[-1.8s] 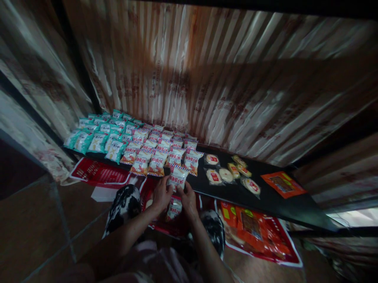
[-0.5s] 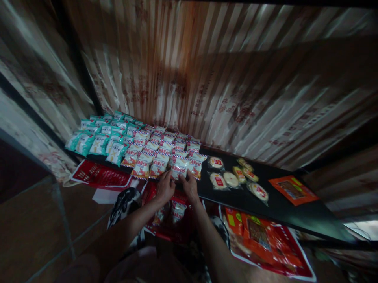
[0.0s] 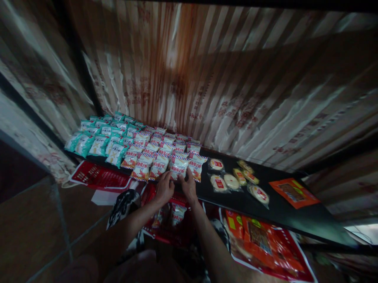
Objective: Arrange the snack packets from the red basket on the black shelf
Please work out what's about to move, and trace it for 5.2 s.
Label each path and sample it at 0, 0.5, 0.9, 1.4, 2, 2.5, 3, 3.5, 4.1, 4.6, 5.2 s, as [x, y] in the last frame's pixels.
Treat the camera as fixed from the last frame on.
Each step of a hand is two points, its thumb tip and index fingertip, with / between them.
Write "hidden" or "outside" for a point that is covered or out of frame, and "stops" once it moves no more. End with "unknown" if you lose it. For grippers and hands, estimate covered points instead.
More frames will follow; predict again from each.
left hand: [170, 183]/[173, 172] [170, 185]/[173, 175] [170, 186]/[173, 176] [169, 189]/[174, 177] [164, 183]/[167, 174] [162, 177]/[157, 166] [163, 174]/[155, 163] [162, 169]/[156, 159] [164, 168]/[156, 158] [152, 168]/[143, 159] [150, 164]/[144, 155]

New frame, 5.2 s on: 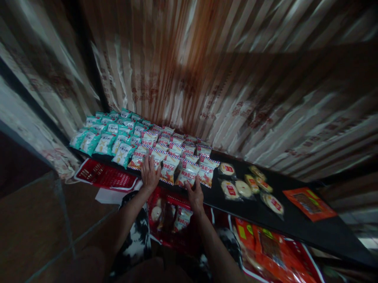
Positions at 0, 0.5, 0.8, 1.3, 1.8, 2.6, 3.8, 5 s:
left hand: [159, 166]/[153, 156] [159, 167]/[159, 158] [162, 169]/[159, 158] [166, 173]/[160, 160] [168, 175]/[165, 163] [167, 173]/[166, 162] [175, 180]/[177, 169] [188, 184]/[190, 173]
right hand: [187, 181]/[196, 175] [186, 181]/[192, 171] [184, 180]/[192, 171] [183, 179]/[192, 170] [183, 179]/[191, 170] [181, 177]/[191, 168] [191, 182]/[200, 173] [203, 174]/[210, 167]

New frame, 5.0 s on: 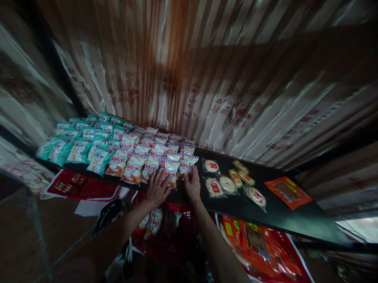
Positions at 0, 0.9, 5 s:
left hand: [170, 186]/[171, 174] [171, 187]/[170, 174] [156, 220]/[154, 213]
right hand: [186, 174]/[193, 166] [189, 166]/[191, 161] [159, 221]/[159, 216]

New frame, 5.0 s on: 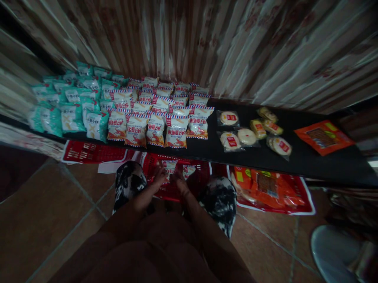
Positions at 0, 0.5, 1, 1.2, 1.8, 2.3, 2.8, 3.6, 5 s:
white and orange snack packet with striped edges: [168, 168] [168, 169] [165, 175] [165, 177] [163, 186] [165, 187] stops

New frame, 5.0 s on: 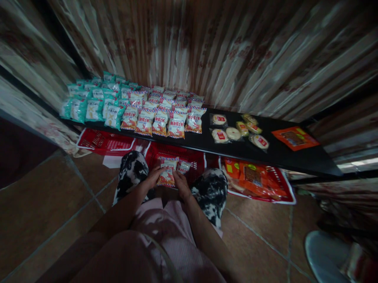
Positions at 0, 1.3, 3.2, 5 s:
right hand: [173, 171]/[170, 171] [175, 171]/[172, 172] [173, 173]/[173, 171] [171, 179]/[165, 172]

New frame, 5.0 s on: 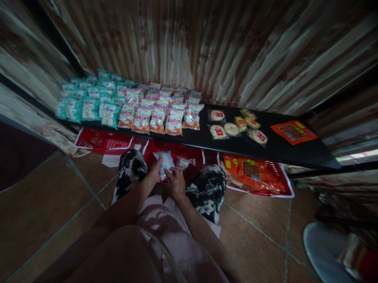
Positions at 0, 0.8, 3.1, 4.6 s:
white and orange snack packet with striped edges: [166, 164] [168, 170] [175, 167] [175, 167]
right hand: [169, 176]/[164, 169] [178, 167]/[175, 166] [181, 166]/[178, 164] [179, 167]/[177, 162]

